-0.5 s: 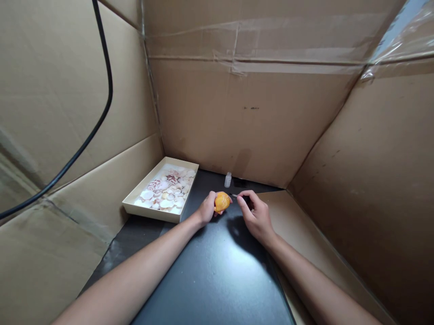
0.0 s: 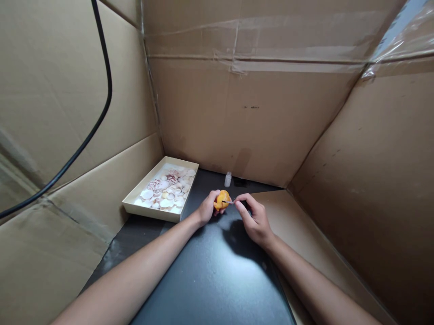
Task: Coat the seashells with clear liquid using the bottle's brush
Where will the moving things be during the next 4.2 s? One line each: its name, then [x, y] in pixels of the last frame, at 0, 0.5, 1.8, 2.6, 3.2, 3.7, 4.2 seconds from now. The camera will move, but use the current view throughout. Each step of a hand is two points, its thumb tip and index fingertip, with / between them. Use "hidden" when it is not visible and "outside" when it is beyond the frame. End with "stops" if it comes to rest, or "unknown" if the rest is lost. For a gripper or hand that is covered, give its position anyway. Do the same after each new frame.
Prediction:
left hand: [219, 190]/[226, 206] [220, 190]/[228, 203] [226, 197]/[224, 198] stops

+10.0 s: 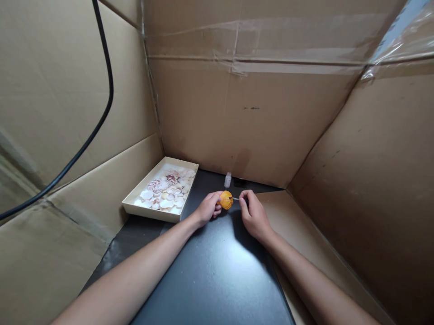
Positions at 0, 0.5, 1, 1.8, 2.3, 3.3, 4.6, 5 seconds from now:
orange scallop shell: [227, 200] [226, 200] [226, 200] [227, 200] [227, 200] [226, 194] [227, 189] [227, 189]

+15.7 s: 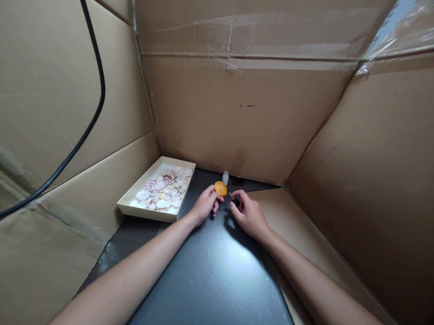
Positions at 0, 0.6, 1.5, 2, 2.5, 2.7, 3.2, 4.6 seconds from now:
orange scallop shell: [220, 189] [219, 188] [220, 190] [222, 198] [218, 197] stops

